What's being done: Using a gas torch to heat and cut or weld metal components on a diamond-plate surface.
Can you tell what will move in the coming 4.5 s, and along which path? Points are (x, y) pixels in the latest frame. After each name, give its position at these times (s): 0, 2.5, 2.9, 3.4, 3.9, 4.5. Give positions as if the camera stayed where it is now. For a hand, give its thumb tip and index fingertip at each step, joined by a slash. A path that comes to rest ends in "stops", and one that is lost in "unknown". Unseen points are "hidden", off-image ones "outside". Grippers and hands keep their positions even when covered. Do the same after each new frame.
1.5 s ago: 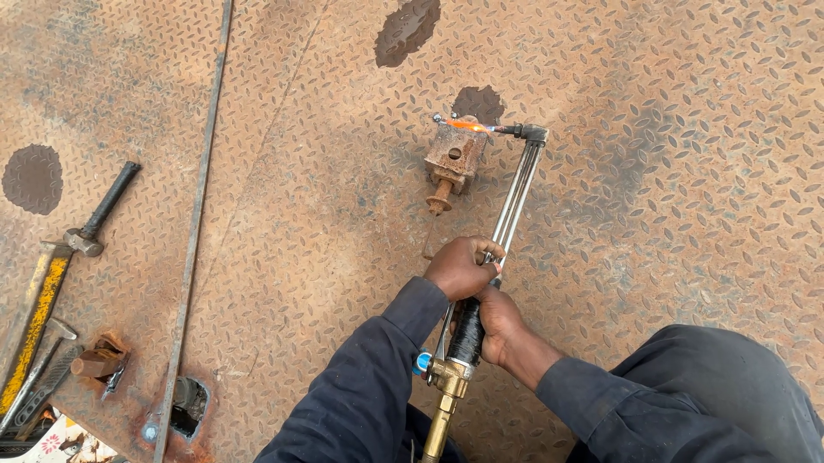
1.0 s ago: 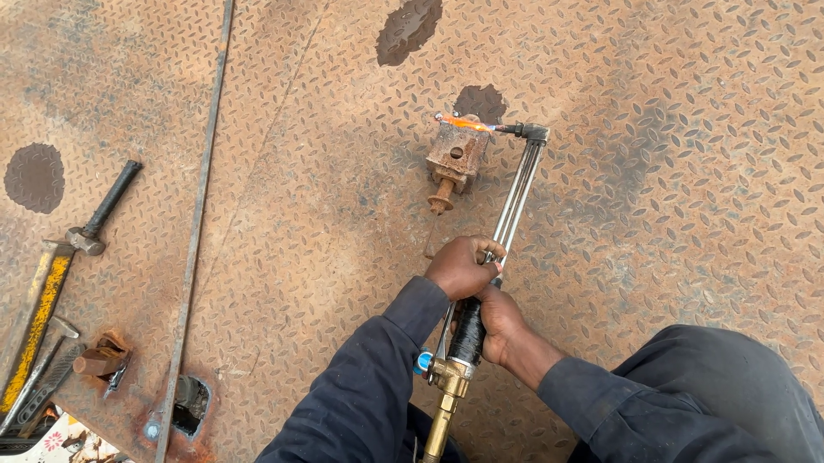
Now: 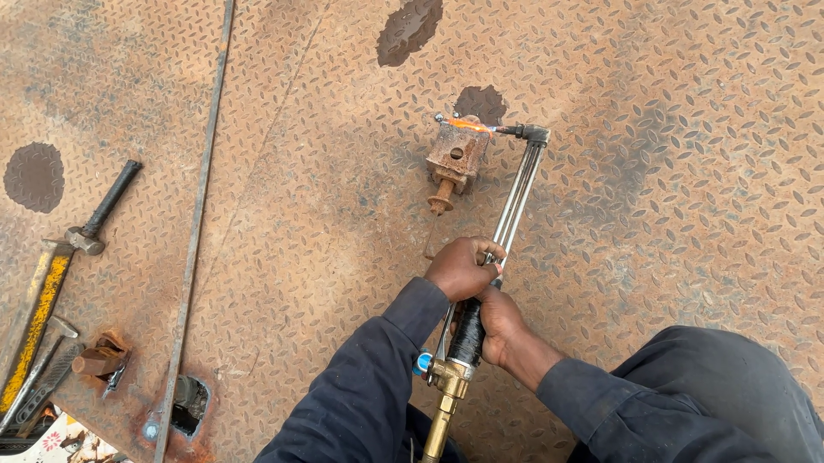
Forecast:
gas cutting torch: (502, 244) (607, 340) (601, 350) (602, 361) (588, 347) (609, 349)
rusty metal twist lock with bent handle: (455, 157) (388, 188) (389, 177) (417, 165) (438, 169) (452, 165)
left hand: (498, 271)/(501, 256) (379, 269)/(363, 273) (381, 266)/(372, 261) (387, 249)/(381, 241) (448, 278)/(446, 264) (479, 265)/(470, 253)
right hand: (467, 285)/(460, 296) (544, 366)/(527, 397) (540, 387)/(520, 412) (539, 397)/(522, 428) (552, 401)/(523, 394) (564, 393)/(544, 403)

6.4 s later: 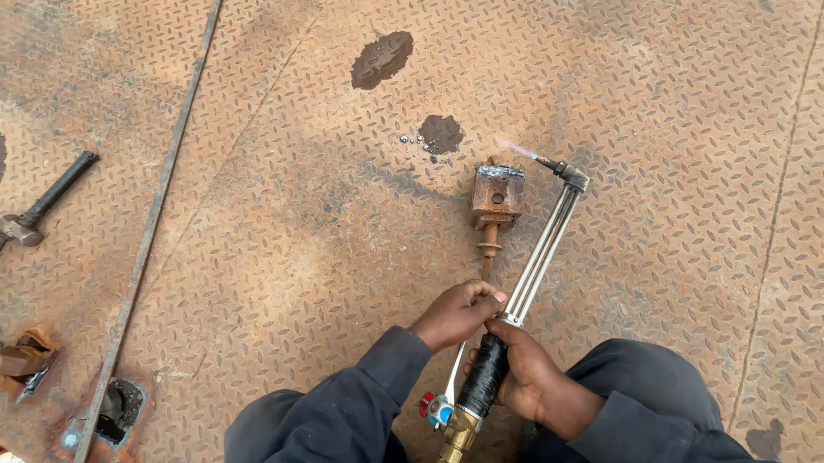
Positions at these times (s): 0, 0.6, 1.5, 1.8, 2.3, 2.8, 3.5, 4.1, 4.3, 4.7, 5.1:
gas cutting torch: (520, 301) (489, 277) (505, 286) (490, 305) (494, 304) stops
left hand: (503, 299)/(497, 304) (493, 309)/(480, 302) (504, 312)/(504, 288) (484, 304)/(488, 281) (484, 310)/(493, 292) (488, 309)/(494, 291) (491, 306)/(492, 287) (488, 303)/(497, 290) (489, 302)/(495, 289) (490, 303)/(490, 301) (489, 302)/(489, 302)
right hand: (492, 318)/(488, 340) (476, 314)/(458, 324) (491, 314)/(467, 331) (480, 322)/(449, 332) (459, 333)/(451, 338) stops

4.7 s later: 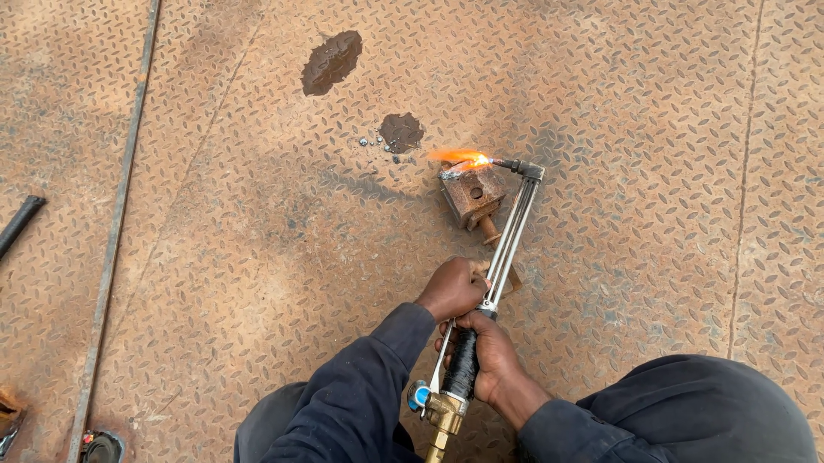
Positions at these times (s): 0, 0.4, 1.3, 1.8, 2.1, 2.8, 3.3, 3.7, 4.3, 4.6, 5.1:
left hand: (485, 283)/(485, 281) (484, 282)/(484, 283) (486, 283)/(488, 281) (486, 283)/(490, 269) (487, 283)/(490, 269) (490, 282)/(493, 270) (476, 283)/(482, 268) (486, 286)/(489, 276) (491, 286)/(490, 268) stops

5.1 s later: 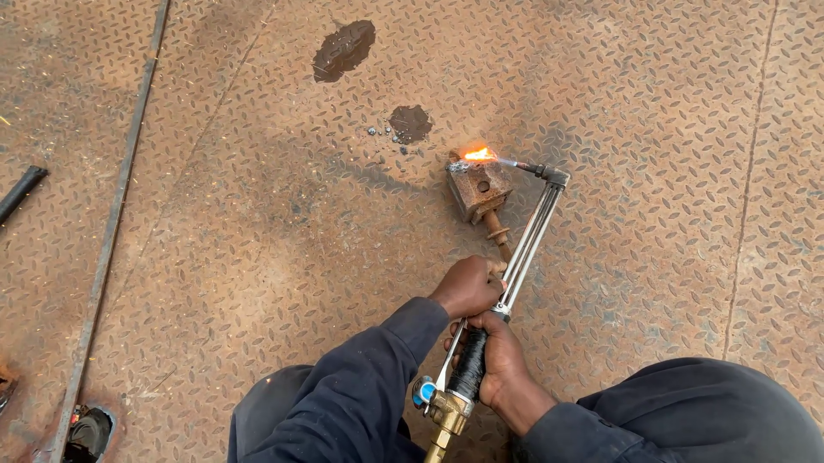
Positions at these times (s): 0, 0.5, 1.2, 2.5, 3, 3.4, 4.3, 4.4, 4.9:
gas cutting torch: (510, 289) (507, 290) (510, 289) (393, 284) (391, 260) (413, 254) (441, 253) stops
rusty metal twist lock with bent handle: (479, 189) (479, 189) (479, 189) (479, 189) (479, 189) (486, 177) (439, 166) (448, 166) (508, 170)
left hand: (502, 285)/(501, 268) (496, 286)/(496, 266) (499, 283)/(502, 267) (392, 279)/(389, 269) (394, 256)/(393, 256) (417, 257)/(413, 244) (447, 246)/(447, 244) (444, 237)/(444, 246) (442, 259)/(438, 244)
right hand: (472, 317)/(465, 323) (469, 318)/(462, 325) (473, 319)/(468, 324) (379, 334)/(371, 344) (404, 315)/(400, 322) (503, 290)/(510, 279) (496, 242)/(494, 213) (501, 237)/(505, 217) (564, 270)/(562, 275)

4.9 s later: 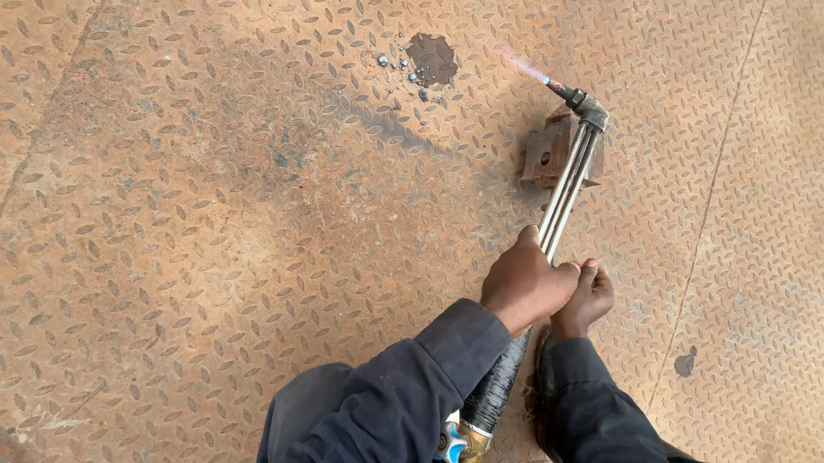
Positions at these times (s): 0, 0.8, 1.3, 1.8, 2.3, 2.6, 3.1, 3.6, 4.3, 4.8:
gas cutting torch: (542, 260) (595, 296) (606, 305) (588, 319) stops
rusty metal twist lock with bent handle: (561, 154) (576, 194) stops
left hand: (572, 271)/(528, 240) (618, 313)/(585, 285) (623, 326)/(592, 302) (622, 320)/(596, 304) (620, 318)/(593, 301) (623, 316)/(596, 298) (622, 319)/(596, 296) (622, 321)/(592, 298) stops
right hand: (596, 261)/(587, 264) (550, 317)/(526, 306) (606, 354)/(547, 329) (554, 350)/(540, 343) stops

